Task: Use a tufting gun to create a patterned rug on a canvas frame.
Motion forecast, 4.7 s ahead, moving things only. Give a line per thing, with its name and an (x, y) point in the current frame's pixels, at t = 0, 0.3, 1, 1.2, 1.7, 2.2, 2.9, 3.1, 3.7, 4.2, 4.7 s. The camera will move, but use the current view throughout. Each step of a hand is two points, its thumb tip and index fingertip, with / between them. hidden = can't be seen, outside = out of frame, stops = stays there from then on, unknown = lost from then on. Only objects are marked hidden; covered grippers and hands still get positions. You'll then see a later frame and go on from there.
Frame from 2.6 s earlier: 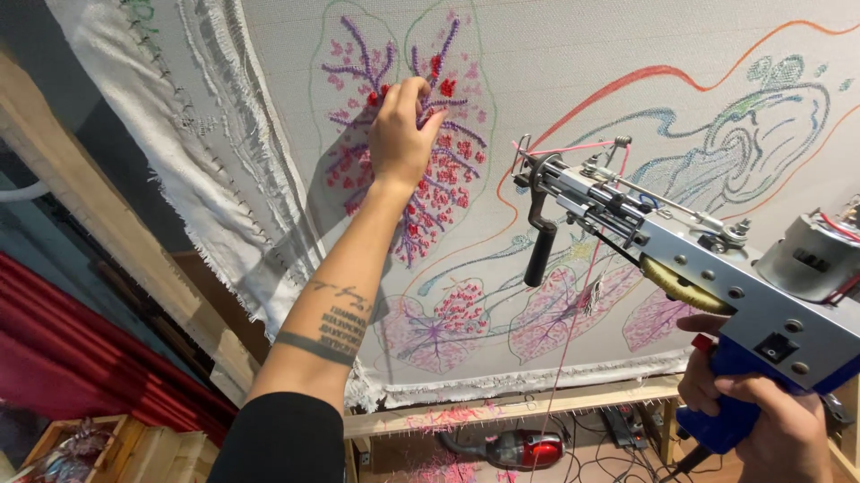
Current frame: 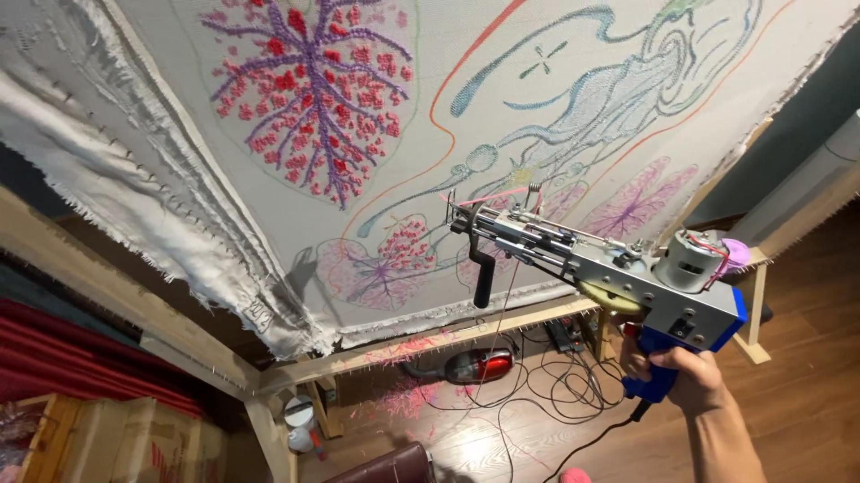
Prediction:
silver and blue tufting gun: (621, 275) (629, 271) (592, 256) (587, 253) (587, 251) (585, 249) (580, 247) (582, 247) (528, 248) (496, 264) (532, 280)
pink yarn strand: (503, 311) (500, 311) (473, 321) (472, 321) (467, 321) (466, 319) (463, 320) (464, 319) (436, 347) (408, 380) (418, 401)
right hand: (661, 359)/(640, 336) (670, 352)/(637, 317) (644, 328)/(609, 296) (626, 316)/(606, 297) (622, 316)/(593, 286) (621, 316)/(600, 289) (616, 311)/(585, 290) (619, 312)/(595, 287) (578, 303)/(542, 292) (548, 311)/(508, 304) (597, 344)/(567, 323)

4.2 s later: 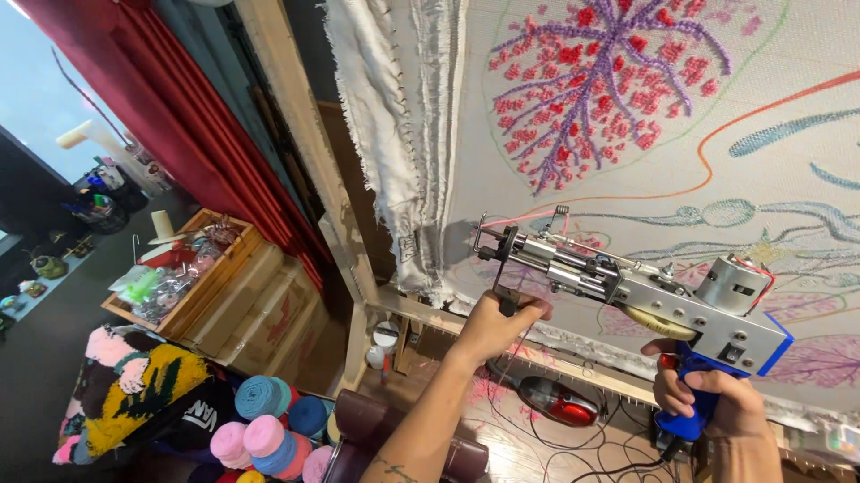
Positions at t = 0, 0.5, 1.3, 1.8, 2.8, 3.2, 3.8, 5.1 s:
silver and blue tufting gun: (665, 303) (703, 340) outside outside outside (779, 394) (727, 414) (646, 275)
pink yarn strand: (515, 352) (510, 374) outside outside outside outside outside hidden
left hand: (539, 311)/(544, 310) (562, 317)/(575, 315) outside outside (781, 386)/(766, 383) (711, 360)/(708, 354) (656, 356)/(653, 360) (472, 315)/(462, 287)
right hand: (695, 382)/(649, 349) (746, 447)/(716, 405) outside outside unknown

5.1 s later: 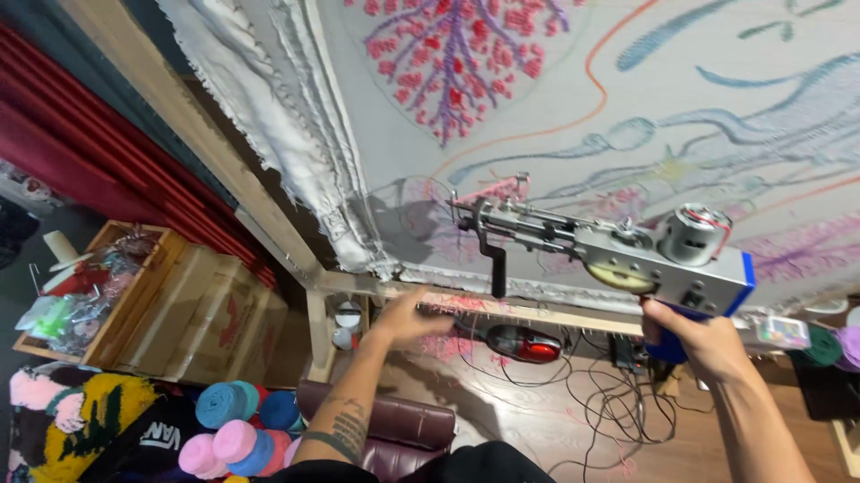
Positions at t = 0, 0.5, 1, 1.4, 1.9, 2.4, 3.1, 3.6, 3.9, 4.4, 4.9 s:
silver and blue tufting gun: (629, 259) (605, 239) (646, 238) (669, 244) (676, 178) (677, 98) (677, 83) (666, 78) (648, 55) (626, 59) (643, 54)
pink yarn strand: hidden (472, 294) (498, 278) (515, 304) (499, 259) (496, 173) (493, 158) (493, 155) (492, 129) (486, 113) (518, 138)
right hand: (654, 309)/(654, 315) (625, 286)/(627, 291) (665, 298)/(656, 295) (689, 310)/(667, 293) (693, 263)/(666, 248) (647, 193)/(649, 176) (635, 174)/(639, 155) (625, 160)/(633, 149) (594, 135)/(606, 128) (569, 122)/(581, 130) (597, 132)/(604, 121)

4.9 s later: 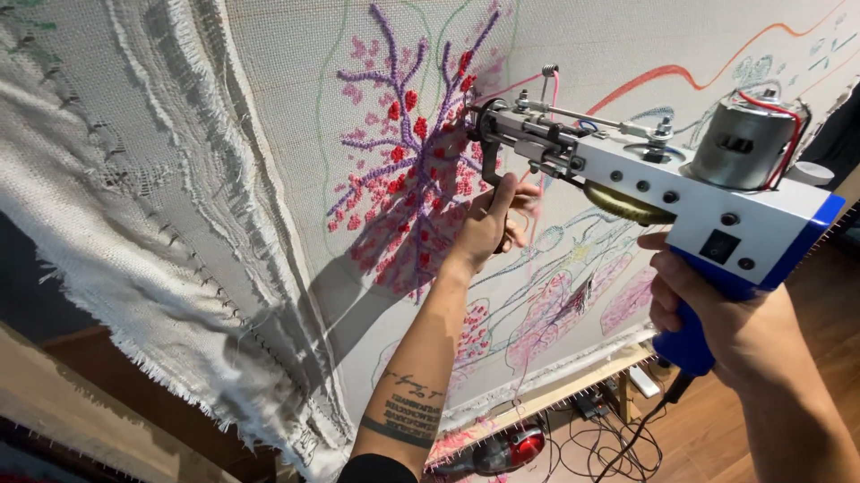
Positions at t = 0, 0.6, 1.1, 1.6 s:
silver and blue tufting gun: (645, 184) (710, 197) (715, 194) (754, 188)
pink yarn strand: (528, 275) (546, 314) (549, 315) (555, 311)
left hand: (513, 180)/(538, 198) (569, 222)/(570, 219) (578, 214)/(588, 211) (596, 223)/(597, 226)
right hand: (664, 261)/(653, 247) (740, 282)/(713, 259) (749, 281)/(717, 258) (788, 288)/(746, 256)

